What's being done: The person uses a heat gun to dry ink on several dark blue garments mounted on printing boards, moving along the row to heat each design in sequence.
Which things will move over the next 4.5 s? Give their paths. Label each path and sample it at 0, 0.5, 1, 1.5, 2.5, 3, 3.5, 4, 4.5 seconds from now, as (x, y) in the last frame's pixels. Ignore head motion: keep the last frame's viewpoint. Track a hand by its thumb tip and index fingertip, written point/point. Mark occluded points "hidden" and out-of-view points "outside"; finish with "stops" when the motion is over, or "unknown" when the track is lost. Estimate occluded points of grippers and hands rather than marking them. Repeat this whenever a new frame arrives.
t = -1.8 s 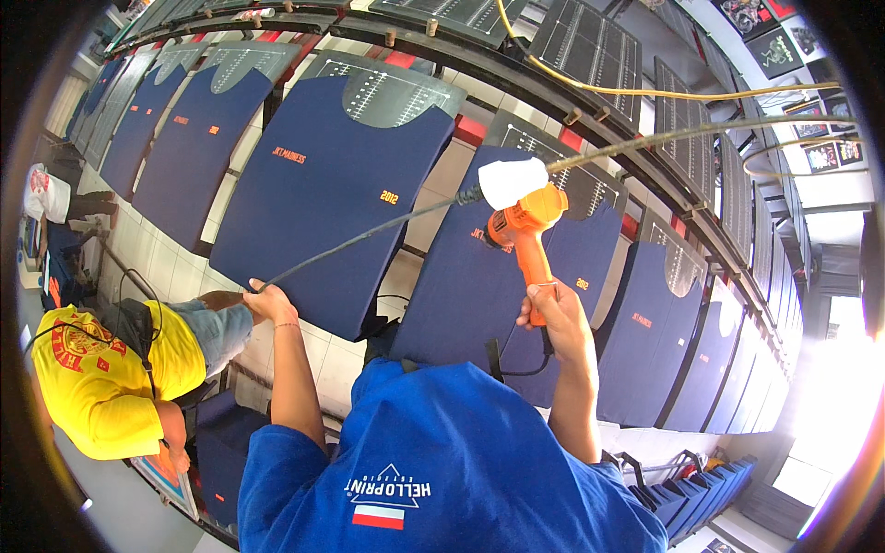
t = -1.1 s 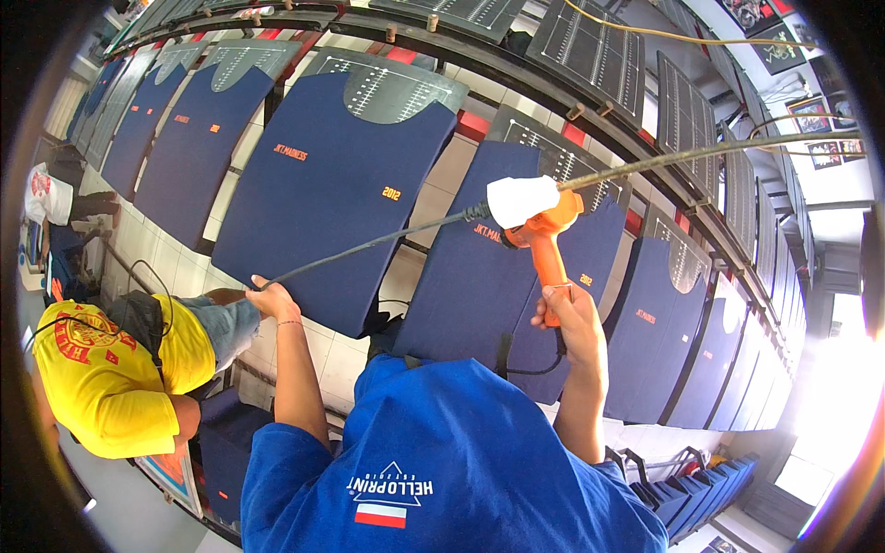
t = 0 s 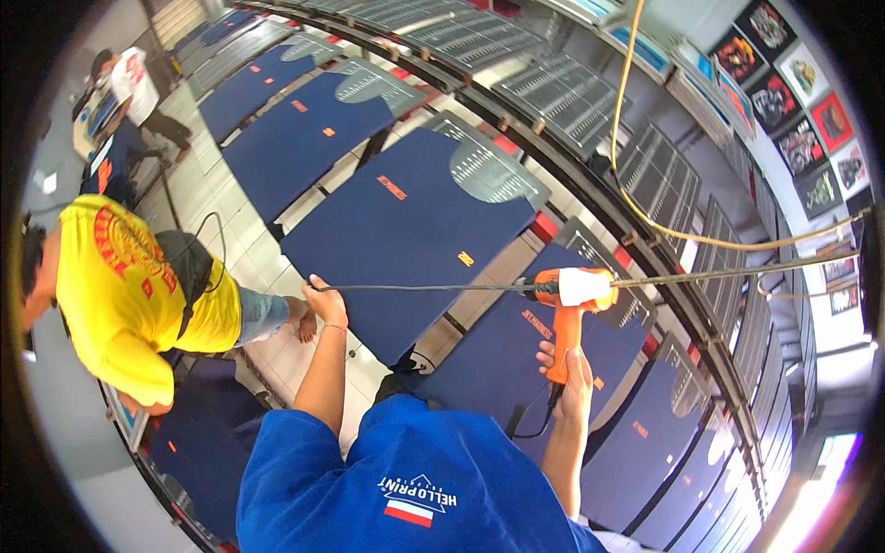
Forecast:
orange heat gun: (568, 312) (651, 396) (623, 432) (556, 406) (525, 413) (523, 413) (528, 411) (540, 391) (550, 380)
power cord with white plug: (582, 286) (589, 317) (629, 408) (620, 432) (633, 412) (626, 396) (636, 423) (640, 403) (643, 430)
left hand: (313, 275)/(312, 280) (306, 335)/(305, 333) (440, 469)/(426, 465) (478, 504)/(477, 493) (379, 501)/(379, 504) (376, 506)/(376, 509) (430, 498)/(424, 498) (519, 485)/(511, 462) (518, 474)/(500, 473)
right hand: (576, 348)/(561, 343) (633, 445)/(627, 410) (596, 447)/(599, 418) (543, 439)/(530, 413) (519, 446)/(499, 429) (518, 447)/(498, 432) (516, 442)/(502, 423) (515, 416)/(511, 398) (534, 403)/(523, 388)

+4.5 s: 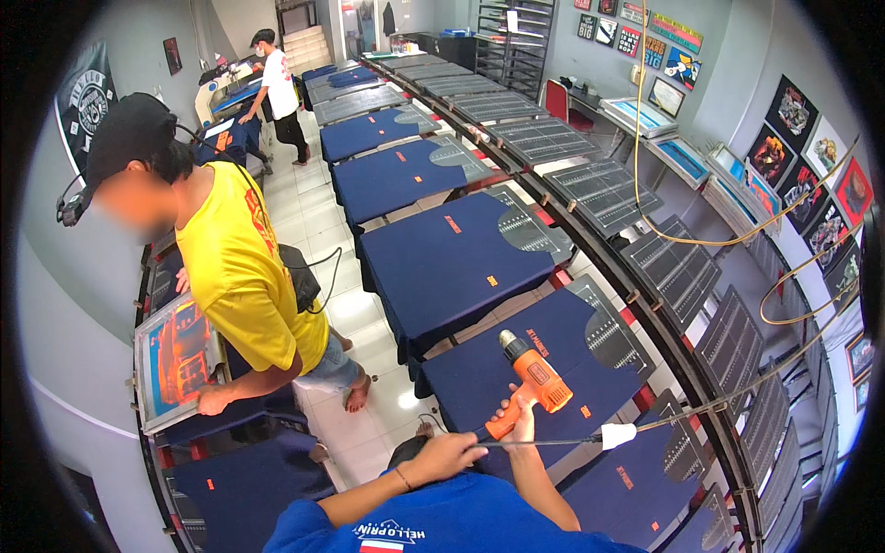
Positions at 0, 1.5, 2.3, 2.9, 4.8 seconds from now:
orange heat gun: (536, 383) (477, 386) (450, 421) (471, 150) hidden
power cord with white plug: (617, 435) (559, 430) (523, 472) (461, 250) (256, 31)
left hand: (485, 452)/(468, 451) (410, 455)/(394, 460) (346, 479)/(343, 486) (292, 303)/(290, 323) (295, 140)/(302, 143)
right hand: (518, 398)/(512, 388) (479, 403)/(464, 398) (446, 474)/(439, 427) (467, 200)/(450, 168) unknown

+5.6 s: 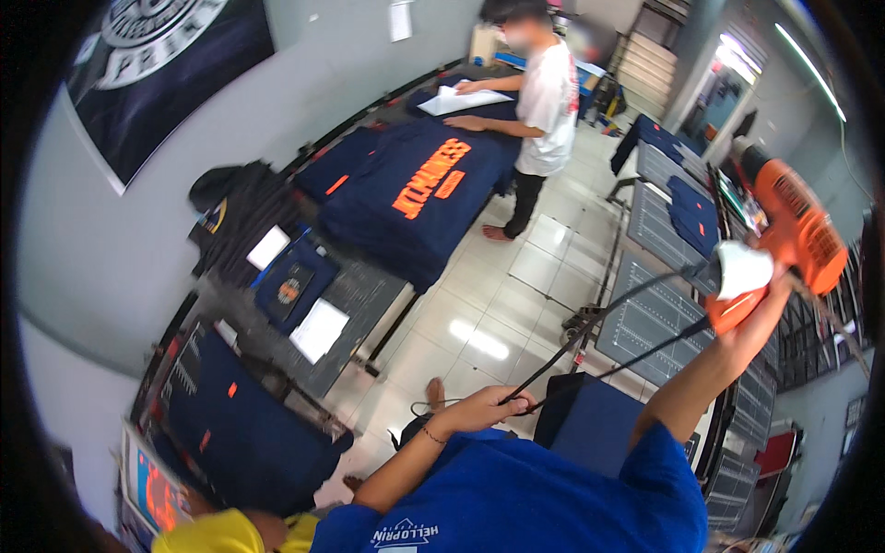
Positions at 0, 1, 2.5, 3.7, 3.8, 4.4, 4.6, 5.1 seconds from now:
orange heat gun: (788, 238) (672, 473) (677, 434) (677, 434) (677, 434) (675, 441) stops
power cord with white plug: (740, 270) (692, 372) (653, 390) (654, 397) stops
left hand: (525, 403)/(532, 405) (639, 319)/(624, 317) (615, 314)/(606, 312) stops
right hand: (775, 258)/(762, 231) (660, 471)/(653, 473) (667, 430)/(660, 433) (665, 429)/(658, 432) (664, 430)/(657, 433) (664, 437)/(658, 440) stops

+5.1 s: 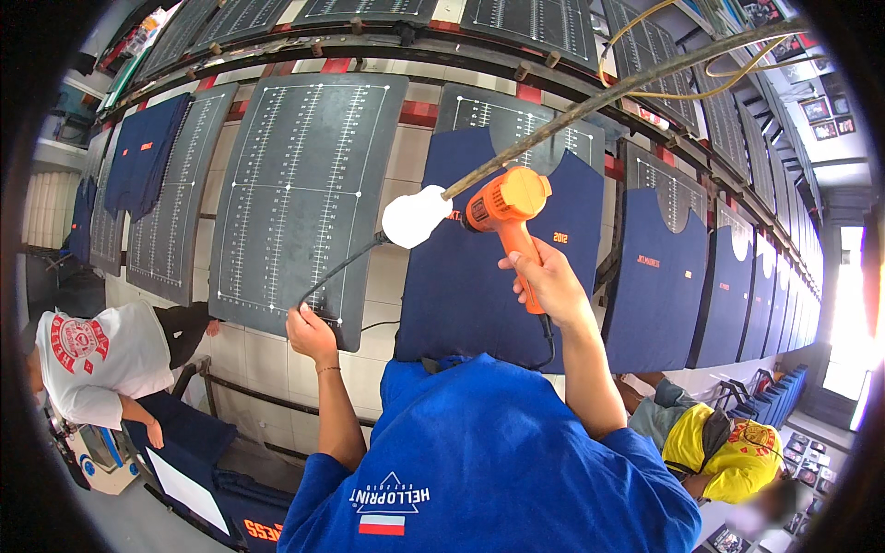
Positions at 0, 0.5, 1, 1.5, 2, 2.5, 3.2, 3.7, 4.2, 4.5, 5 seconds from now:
orange heat gun: (509, 209) (518, 209) (524, 207) (559, 229) (677, 305) (721, 292) (705, 271) (691, 261) (688, 261) (687, 259) (695, 265)
power cord with white plug: (415, 217) (413, 216) (395, 214) (396, 198) (580, 228) (596, 225) (689, 252) stops
left hand: (303, 304)/(304, 313) (302, 304)/(304, 311) (299, 303)/(298, 311) (295, 297)/(293, 303) (385, 334)/(378, 337) (414, 342)/(400, 333) (529, 287)/(508, 271) (547, 252)/(526, 230) (547, 250)/(531, 226) (483, 217)/(450, 209) (533, 237)/(506, 222)
right hand: (512, 254)/(507, 242) (517, 255)/(513, 242) (520, 256)/(515, 247) (552, 277)/(545, 273) (670, 340)/(659, 332) (714, 321)/(703, 315) (703, 299)/(692, 296) (692, 291)/(681, 285) (689, 291)/(678, 284) (686, 292)/(677, 287) (694, 294)/(684, 286)

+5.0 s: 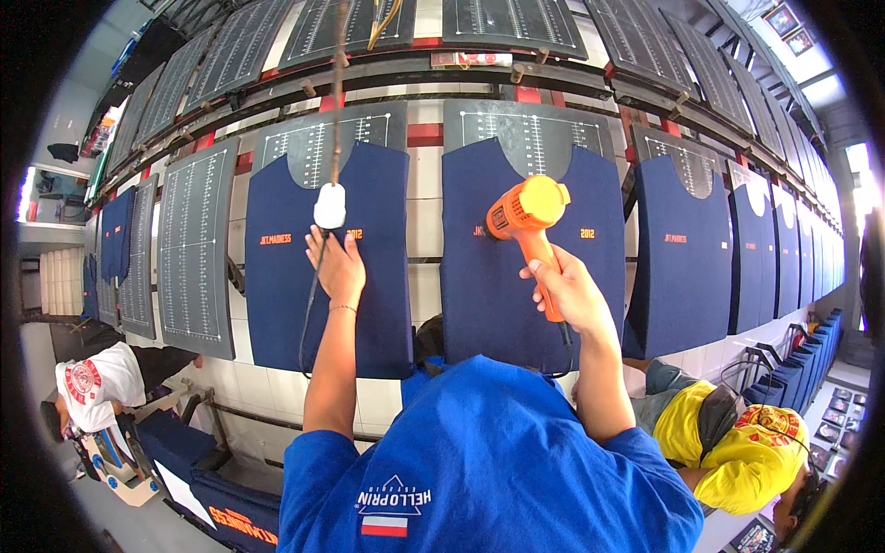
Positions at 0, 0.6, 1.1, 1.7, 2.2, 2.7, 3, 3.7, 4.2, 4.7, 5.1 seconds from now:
orange heat gun: (530, 217) (546, 220) (519, 213) (614, 271) (705, 280) (730, 260) (728, 247) (716, 232) (714, 233) (716, 235) (725, 237)
power cord with white plug: (330, 206) (330, 206) (330, 206) (376, 232) (542, 272) (608, 250) stops
left hand: (348, 238)/(324, 231) (373, 244)/(346, 227) (395, 266)/(375, 243) (360, 328)/(365, 332) (472, 358)/(467, 364) (528, 342)/(517, 323) (511, 273)/(483, 257) (492, 236)/(464, 221) (544, 244)/(521, 221) (594, 263)/(580, 234) (600, 266)/(590, 235)
right hand: (531, 261)/(525, 251) (547, 263)/(543, 256) (514, 257)/(512, 252) (600, 320)/(588, 301) (687, 322)/(678, 315) (725, 299)/(715, 301) (727, 287)/(717, 288) (718, 273)/(706, 272) (712, 275)/(704, 275) (718, 277)/(709, 278) (722, 275)/(716, 282)

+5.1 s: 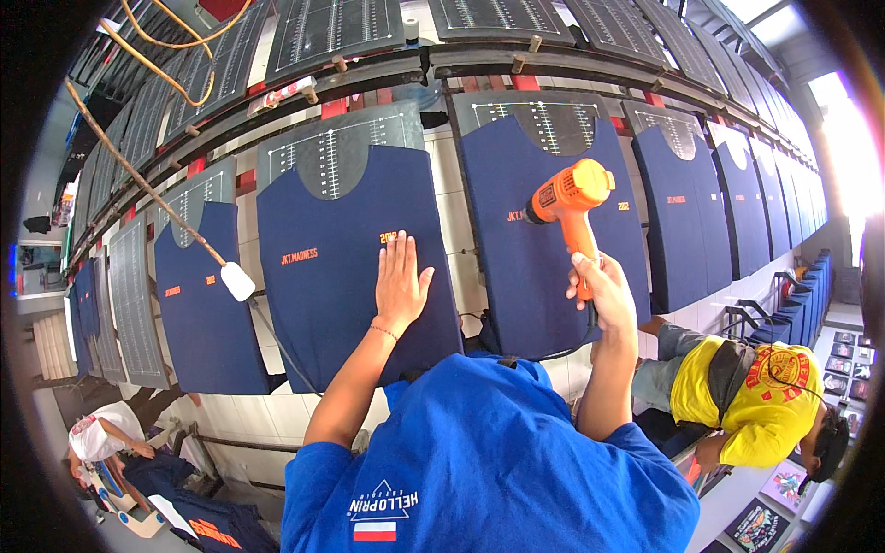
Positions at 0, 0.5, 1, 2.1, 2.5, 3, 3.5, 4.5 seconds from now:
orange heat gun: (571, 199) (587, 200) (542, 200) (560, 211) (598, 250) (663, 298) (730, 224) (712, 191)
left hand: (426, 267)/(405, 237) (307, 256)/(281, 252) (398, 260)/(370, 237) (337, 252)/(306, 243) (399, 212)/(375, 188) (410, 171)/(383, 151) (521, 241)/(496, 213) unknown
right hand: (572, 254)/(571, 264) (581, 252)/(579, 254) (554, 259)/(552, 267) (566, 272)/(558, 269) (589, 321)/(582, 304) (640, 363)/(634, 345) (722, 260)/(711, 260) (713, 225)/(707, 233)

